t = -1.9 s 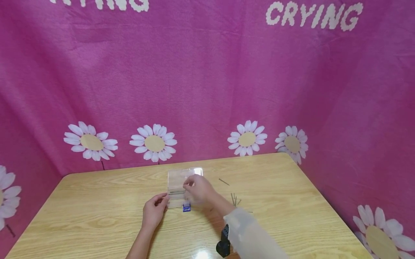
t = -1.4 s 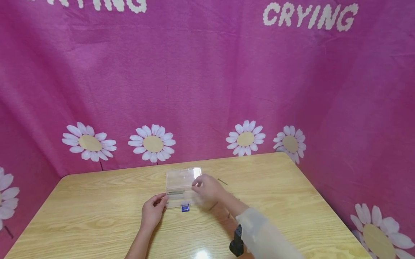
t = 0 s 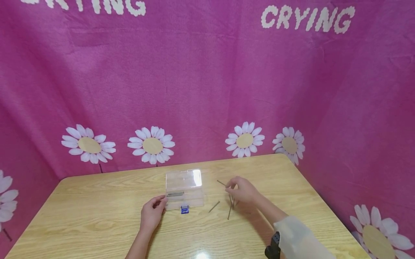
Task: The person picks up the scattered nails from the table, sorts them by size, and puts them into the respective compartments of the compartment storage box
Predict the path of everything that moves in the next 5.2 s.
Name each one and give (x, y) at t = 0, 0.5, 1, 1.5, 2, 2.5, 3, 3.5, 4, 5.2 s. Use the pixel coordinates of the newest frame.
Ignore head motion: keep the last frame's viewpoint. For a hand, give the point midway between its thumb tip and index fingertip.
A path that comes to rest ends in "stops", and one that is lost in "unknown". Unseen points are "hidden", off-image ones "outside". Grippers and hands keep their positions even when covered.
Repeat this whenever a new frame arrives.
long metal nail: (214, 206) (214, 206) (214, 206) (214, 206) (214, 206) (213, 208) (211, 209) (209, 206) (205, 200) (183, 189)
right hand: (228, 186) (231, 189) (228, 189) (223, 192) (219, 197) (215, 203) (216, 205) (215, 203) (210, 196) (190, 187)

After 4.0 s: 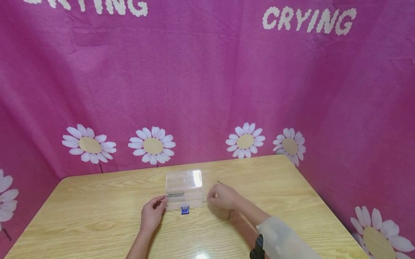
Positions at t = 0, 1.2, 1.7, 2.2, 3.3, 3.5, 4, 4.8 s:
long metal nail: (206, 201) (184, 190) (177, 192) (174, 193) (172, 194) hidden hidden hidden
right hand: (211, 197) (191, 187) (185, 188) (181, 190) (179, 190) (179, 190) (183, 187) (198, 185)

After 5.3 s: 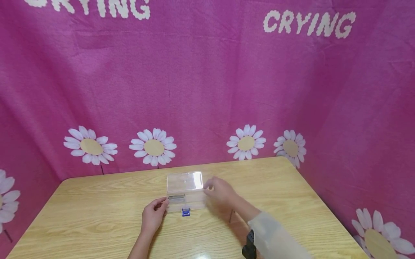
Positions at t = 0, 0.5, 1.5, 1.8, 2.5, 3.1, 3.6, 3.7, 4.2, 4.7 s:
long metal nail: (223, 185) (223, 185) (223, 185) (222, 185) (223, 185) (221, 185) (217, 184) (216, 185) (211, 187) (205, 188)
right hand: (207, 187) (217, 185) (228, 184) (227, 184) (228, 184) (227, 184) (222, 183) (221, 183) (218, 184) (212, 185)

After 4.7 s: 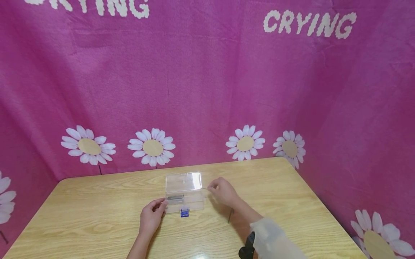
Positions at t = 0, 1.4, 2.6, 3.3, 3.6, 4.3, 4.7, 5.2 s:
long metal nail: (204, 189) (191, 194) hidden hidden hidden hidden hidden hidden
right hand: (211, 186) (199, 190) (199, 188) (212, 188) (217, 191) (229, 203) (232, 207) (232, 209)

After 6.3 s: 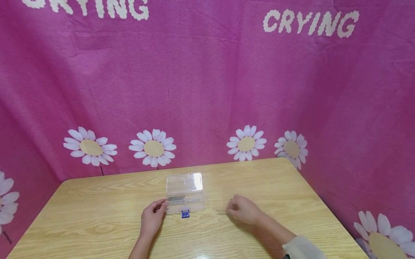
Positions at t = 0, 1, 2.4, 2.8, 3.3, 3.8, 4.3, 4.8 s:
long metal nail: (222, 211) (214, 204) (208, 194) (204, 192) (199, 191) (195, 191) (192, 193) (191, 194)
right hand: (228, 208) (222, 201) (215, 190) (212, 190) (206, 189) (202, 191) (201, 192) (199, 193)

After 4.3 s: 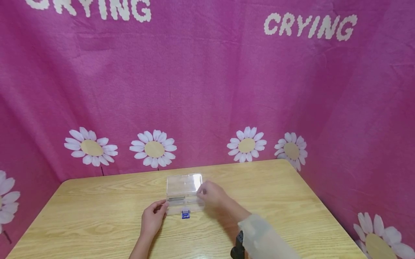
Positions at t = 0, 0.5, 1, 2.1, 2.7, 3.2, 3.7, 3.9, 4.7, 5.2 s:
right hand: (201, 193) (199, 194) (199, 194) (211, 189) (222, 191) (228, 194) (234, 198) (236, 200) (237, 204) (236, 204)

